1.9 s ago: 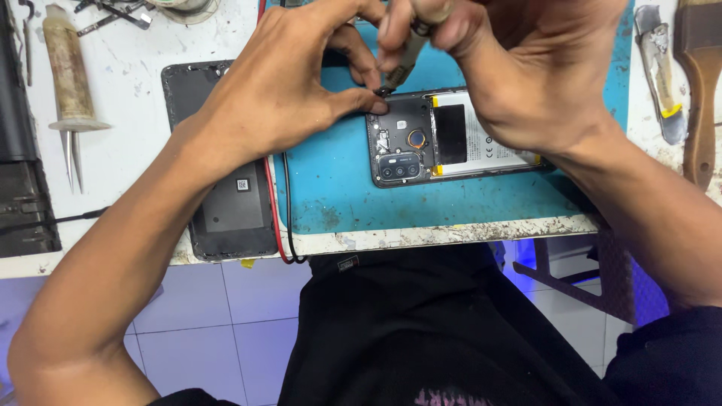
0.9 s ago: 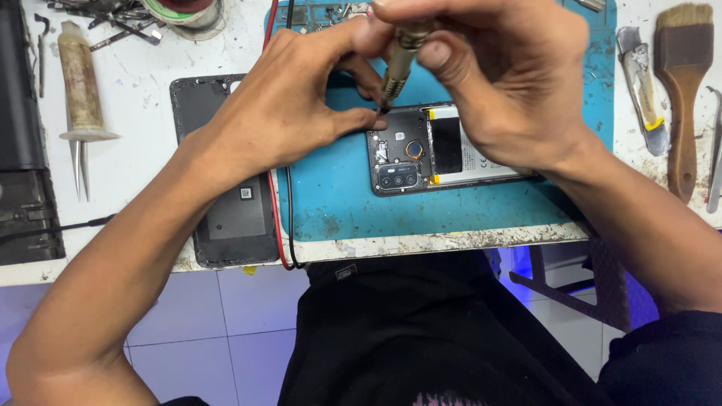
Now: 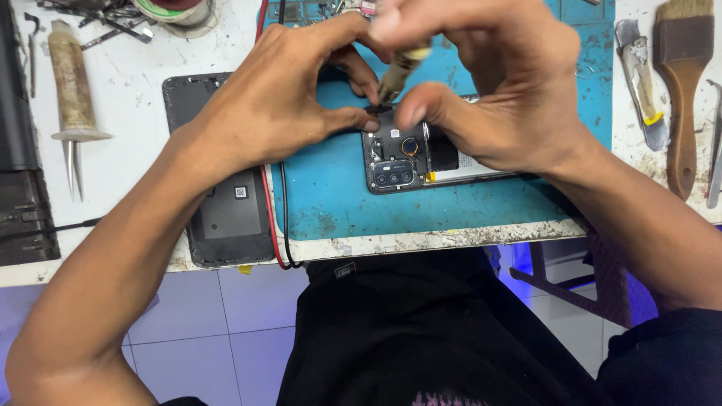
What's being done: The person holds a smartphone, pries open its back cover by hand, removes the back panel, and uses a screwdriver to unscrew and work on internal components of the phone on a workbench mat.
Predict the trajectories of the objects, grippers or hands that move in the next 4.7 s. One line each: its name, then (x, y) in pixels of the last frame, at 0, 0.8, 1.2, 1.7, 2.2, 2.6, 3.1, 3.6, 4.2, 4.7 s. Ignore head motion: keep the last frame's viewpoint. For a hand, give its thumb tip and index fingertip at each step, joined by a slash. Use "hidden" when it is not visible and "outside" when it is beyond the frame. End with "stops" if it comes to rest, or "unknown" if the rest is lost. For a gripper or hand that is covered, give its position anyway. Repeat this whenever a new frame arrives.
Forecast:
beige-handled screwdriver: (399, 70) (408, 50) (441, 68) (413, 75) (397, 97) (382, 107) (391, 103) (404, 99) (392, 101) (392, 89)
left hand: (373, 127)/(383, 50) (372, 110)/(383, 51) (358, 97)/(356, 54) (341, 86)/(331, 70) (336, 103)/(341, 66) (372, 145)/(380, 111) (370, 135)/(388, 108) (383, 146)/(377, 98) (377, 148)/(389, 62) (378, 155)/(375, 48)
right hand: (409, 76)/(412, 23) (456, 48)/outside (460, 67)/(488, 4) (436, 87)/(464, 24) (413, 123)/(406, 66) (425, 96)/(426, 67) (408, 96)/(414, 58) (426, 98)/(430, 60) (394, 80)/(389, 67) (415, 89)/(402, 65)

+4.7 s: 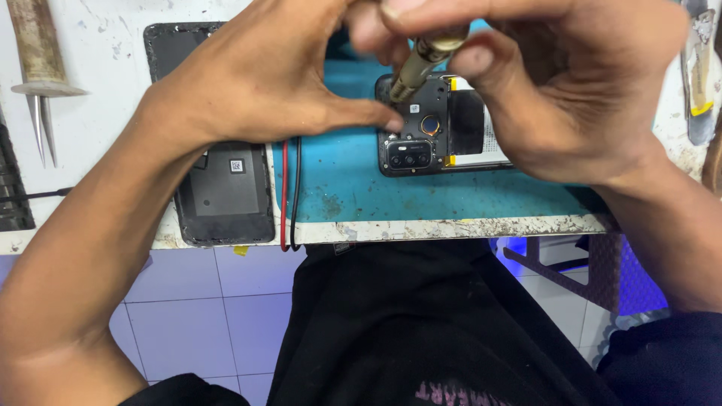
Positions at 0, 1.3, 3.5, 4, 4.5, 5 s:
beige-handled screwdriver: (420, 62) (447, 59) (456, 67) (469, 106) (440, 124) (440, 128)
left hand: (391, 135)/(397, 8) (379, 138)/(408, 25) unknown
right hand: (447, 64)/(435, 32) (456, 61)/(487, 4) (450, 96)/(458, 68) (475, 151)/(490, 90) (425, 110)/(385, 81) (488, 90)/(473, 97)

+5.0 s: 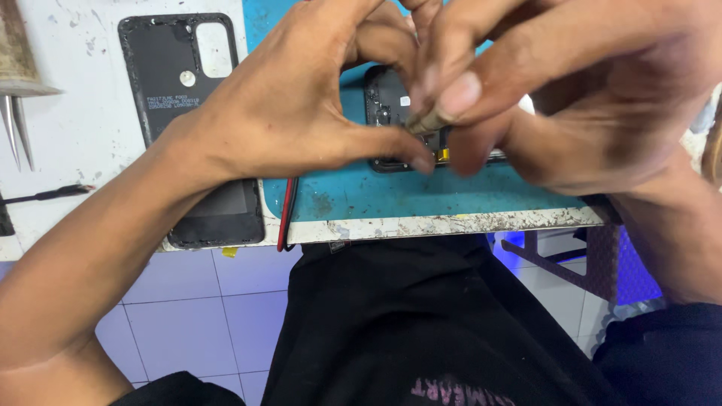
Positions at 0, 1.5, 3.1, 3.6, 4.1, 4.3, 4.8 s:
beige-handled screwdriver: (429, 120) (430, 120) (541, 56) (528, 91) (522, 147) (513, 157) (489, 159)
left hand: (411, 165)/outside (388, 183)/(439, 44) (370, 58)/(362, 28) unknown
right hand: (478, 79)/(461, 86) (454, 131)/(443, 108) (547, 79)/(519, 67) (498, 124)/(543, 45) (510, 184)/(546, 133) (512, 194)/(504, 109) (523, 190)/(481, 146)

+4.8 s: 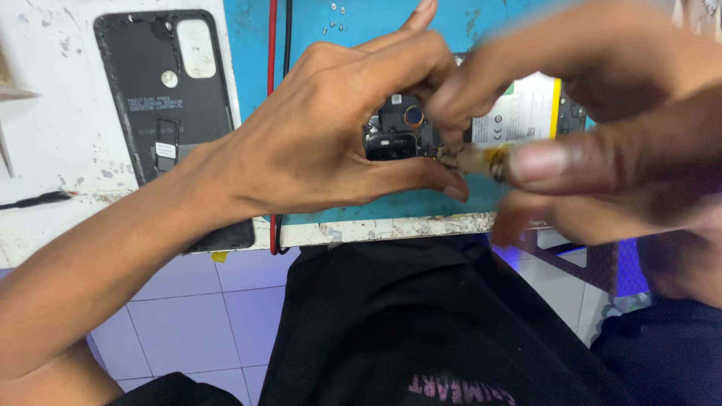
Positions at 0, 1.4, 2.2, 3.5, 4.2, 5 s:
beige-handled screwdriver: (479, 160) (521, 143) (492, 153) (510, 109) (476, 180) (462, 197)
left hand: (440, 192)/(444, 110) (402, 194)/(453, 34) (388, 185)/(454, 32) unknown
right hand: (515, 192)/(471, 146) (529, 186)/(512, 168) (528, 198)/(523, 179) (469, 144)/(485, 84) (471, 192)/(429, 179) (529, 185)/(488, 157)

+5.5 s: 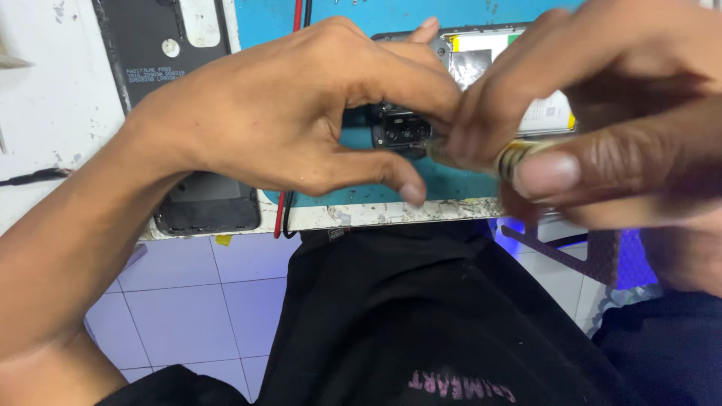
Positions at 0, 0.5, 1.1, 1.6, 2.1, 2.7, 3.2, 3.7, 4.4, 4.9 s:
beige-handled screwdriver: (502, 158) (485, 138) (480, 147) (469, 144) (490, 129) (567, 30) (479, 69) (393, 147) (392, 161) (416, 122)
left hand: (412, 206)/(451, 147) (440, 186)/(477, 112) (380, 179)/(459, 79) (381, 165)/(456, 68) (382, 169)/(450, 67) (388, 85)/(391, 42) unknown
right hand: (523, 171)/(483, 145) (535, 186)/(507, 172) (517, 182)/(499, 172) (511, 184)/(498, 171) (523, 135)/(511, 135) (538, 78)/(578, 0) (462, 97)/(490, 4) (423, 142)/(426, 123) (458, 164)/(406, 166) (518, 161)/(445, 164)

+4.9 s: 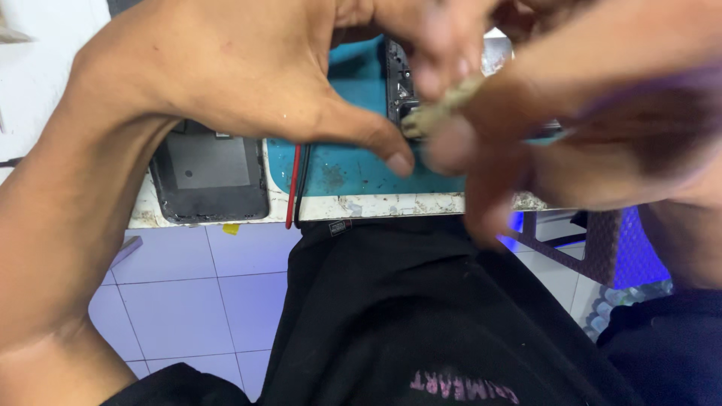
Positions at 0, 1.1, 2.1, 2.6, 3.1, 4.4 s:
beige-handled screwdriver: (442, 107) (416, 127) (451, 27) (439, 36) (446, 82) (447, 45)
left hand: (412, 160)/(448, 112) (394, 134)/(409, 110) (393, 84)/(379, 49) unknown
right hand: (547, 151)/(473, 152) (491, 131)/(451, 146) (511, 63)/(493, 37) (428, 62)/(420, 60) (455, 95)/(428, 84) (493, 17)/(445, 41)

